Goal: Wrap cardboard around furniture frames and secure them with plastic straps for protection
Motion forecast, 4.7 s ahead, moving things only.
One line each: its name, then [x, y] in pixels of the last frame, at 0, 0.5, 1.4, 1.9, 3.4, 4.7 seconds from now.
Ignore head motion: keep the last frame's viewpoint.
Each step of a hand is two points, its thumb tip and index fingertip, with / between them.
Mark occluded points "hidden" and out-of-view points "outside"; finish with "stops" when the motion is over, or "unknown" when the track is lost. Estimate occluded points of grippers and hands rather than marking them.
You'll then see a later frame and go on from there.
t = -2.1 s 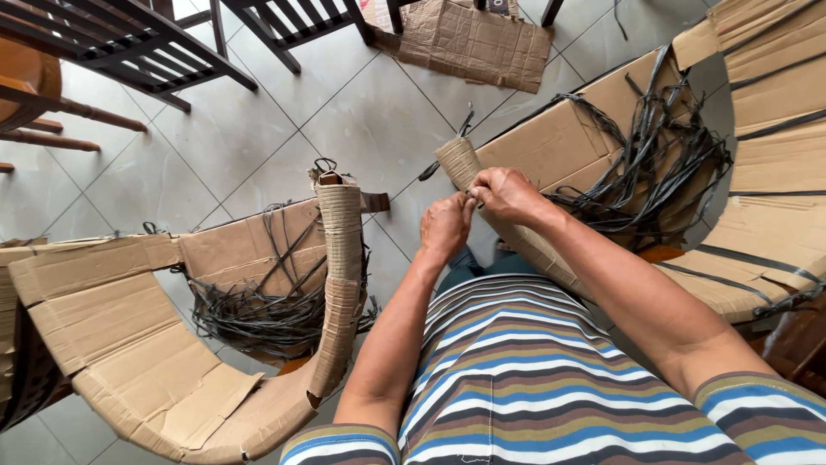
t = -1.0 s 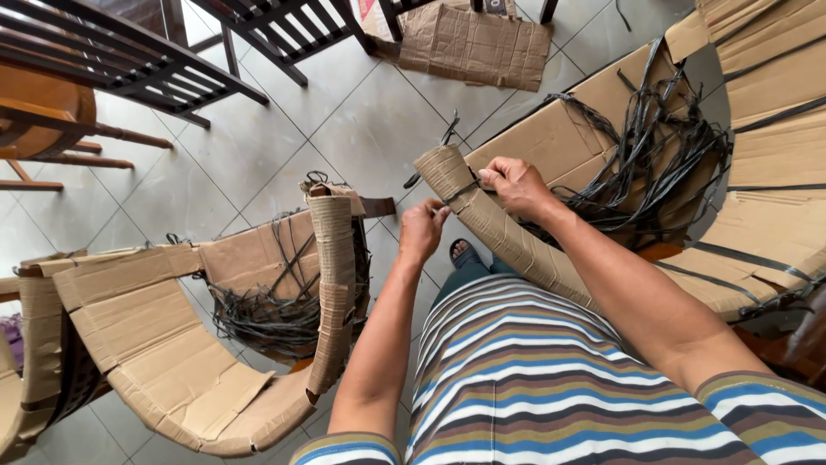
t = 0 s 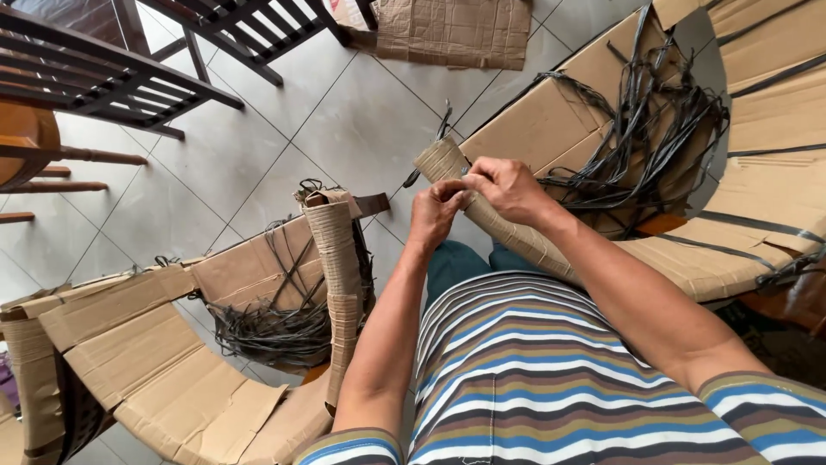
black plastic strap: [465, 189] [449, 185] [444, 178] [441, 180] [452, 193] [460, 192]
left hand: [467, 193]/[469, 184] [464, 186]/[464, 186] [451, 179]/[453, 189] [439, 185]/[435, 171] [455, 202]/[441, 176] [448, 206]/[447, 212]
right hand: [467, 178]/[468, 186] [466, 182]/[454, 182] [463, 188]/[459, 184] [455, 189]/[453, 186] [460, 195]/[448, 188] [474, 182]/[480, 182]

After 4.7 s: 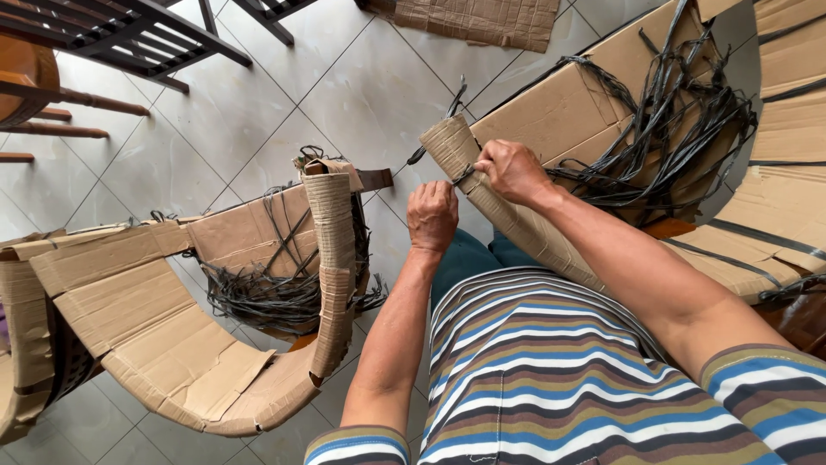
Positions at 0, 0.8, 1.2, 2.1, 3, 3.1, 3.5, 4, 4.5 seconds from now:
black plastic strap: hidden hidden hidden [628, 151] [641, 162] [655, 159] [654, 184] [580, 202] [582, 211]
left hand: [449, 187]/[448, 194] [448, 165]/[445, 170] [529, 186]/[524, 184] [529, 186]/[528, 188] [608, 193]/[598, 203] [583, 188]/[578, 206] [498, 207]/[494, 226] [520, 228]/[515, 237] [492, 239]/[491, 252]
right hand: [479, 165]/[485, 166] [587, 199]/[583, 197] [610, 200]/[607, 200] [633, 172]/[626, 166] [681, 139]/[684, 122] [726, 130]/[733, 117] [779, 162]/[795, 151] [633, 175]/[644, 142] [613, 201]/[602, 210]

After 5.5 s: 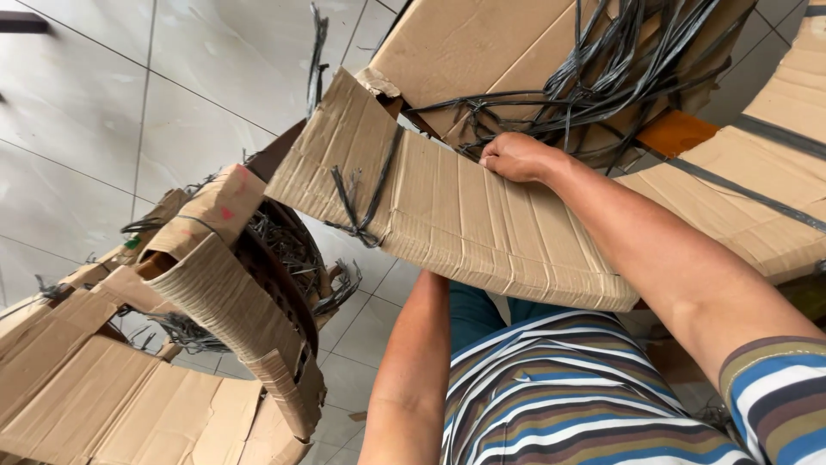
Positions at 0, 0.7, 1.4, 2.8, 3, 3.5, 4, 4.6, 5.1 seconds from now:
black plastic strap: [479, 151] [513, 240] [472, 334] [488, 312] [483, 307] [487, 286] [457, 295] [453, 307] [458, 294]
left hand: [451, 244]/[452, 253] [423, 339]/[427, 347] [477, 352]/[483, 342] [492, 295]/[495, 289] [495, 292]/[499, 288] [472, 277]/[476, 279] [453, 280]/[467, 282] [434, 290]/[443, 280] [476, 301]/[461, 307]
right hand: [483, 164]/[483, 171] [543, 250]/[538, 251] [480, 338]/[457, 320] [502, 332]/[492, 323] [496, 333]/[482, 327] [499, 301]/[502, 290] [477, 321]/[454, 299] [470, 321]/[484, 321] [469, 304]/[476, 305]

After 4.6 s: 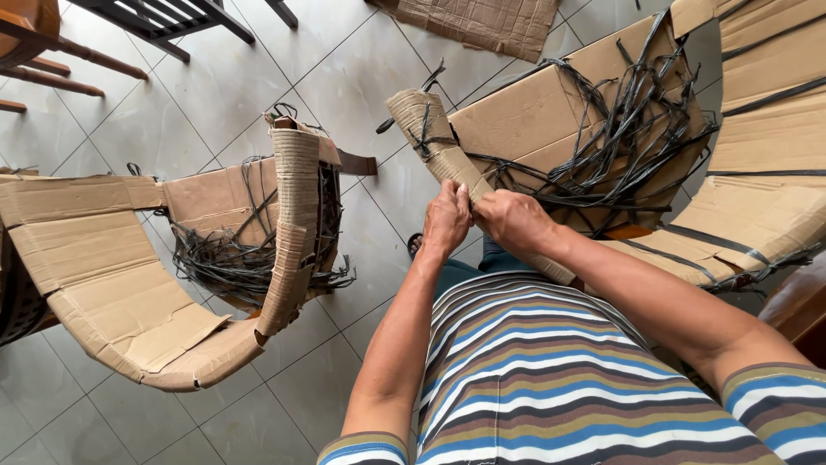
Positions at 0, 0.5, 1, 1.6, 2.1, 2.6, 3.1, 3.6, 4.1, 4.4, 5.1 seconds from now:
black plastic strap: [470, 205] [473, 208] [475, 219] [495, 201] [486, 204] [474, 201] [470, 199] [475, 208] [468, 197] [467, 201] [474, 209]
left hand: [464, 185]/[467, 195] [481, 222]/[471, 217] [470, 229]/[463, 233] [468, 209]/[478, 207] [487, 207]/[486, 206] [480, 206]/[480, 209] [477, 206]/[479, 209] [469, 201]/[472, 204] [477, 217]/[464, 196] [475, 218]/[462, 195] [472, 213]/[475, 210]
right hand: [478, 214]/[486, 218] [478, 215]/[480, 224] [487, 205]/[489, 205] [524, 200]/[523, 204] [498, 189]/[486, 191] [487, 204]/[487, 209] [483, 215]/[476, 192] [480, 207]/[478, 207] [481, 202]/[478, 201] [479, 211]/[480, 211] [483, 208]/[480, 213]

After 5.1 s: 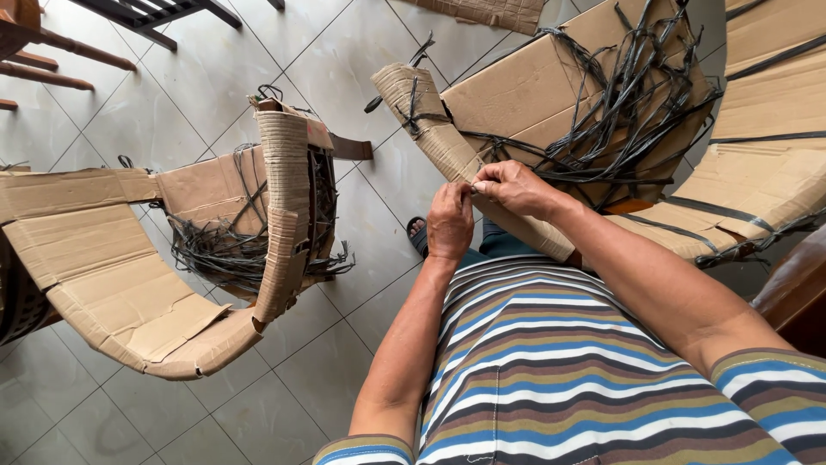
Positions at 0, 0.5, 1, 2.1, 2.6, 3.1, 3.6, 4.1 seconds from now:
black plastic strap: hidden hidden hidden [560, 171] [551, 150] [539, 241] [569, 224] [587, 252]
left hand: [466, 192]/[469, 189] [470, 195]/[467, 196] [463, 209]/[461, 205] [491, 135]/[483, 146] [524, 172]/[533, 117] [497, 269]/[494, 277] [480, 307]/[483, 319] [593, 243]/[592, 247]
right hand: [477, 187]/[474, 192] [474, 189]/[473, 191] [499, 184]/[499, 187] [563, 173]/[563, 168] [572, 166]/[564, 149] [581, 216]/[577, 209] [673, 127]/[678, 135] [604, 273]/[578, 233]

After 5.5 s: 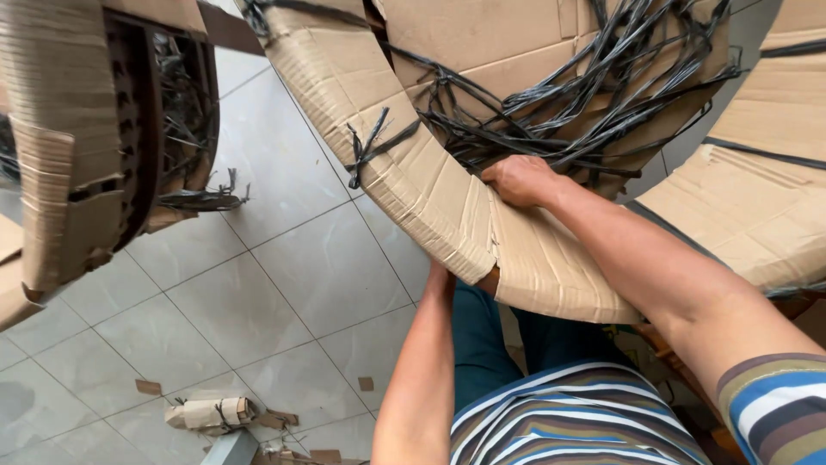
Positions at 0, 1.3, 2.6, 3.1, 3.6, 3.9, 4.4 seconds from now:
black plastic strap: [480, 174] [502, 266] [467, 303] [449, 275] [460, 290] [453, 293] [470, 271]
left hand: [444, 225]/[445, 227] [424, 311]/[420, 317] [423, 298]/[433, 285] [455, 280]/[453, 275] [465, 280]/[470, 277] [470, 278]/[477, 289] [452, 268]/[461, 272]
right hand: [485, 179]/[478, 182] [518, 292]/[530, 286] [462, 302]/[460, 310] [485, 306]/[479, 292] [468, 307]/[461, 295] [452, 327]/[444, 308] [489, 262]/[492, 260]

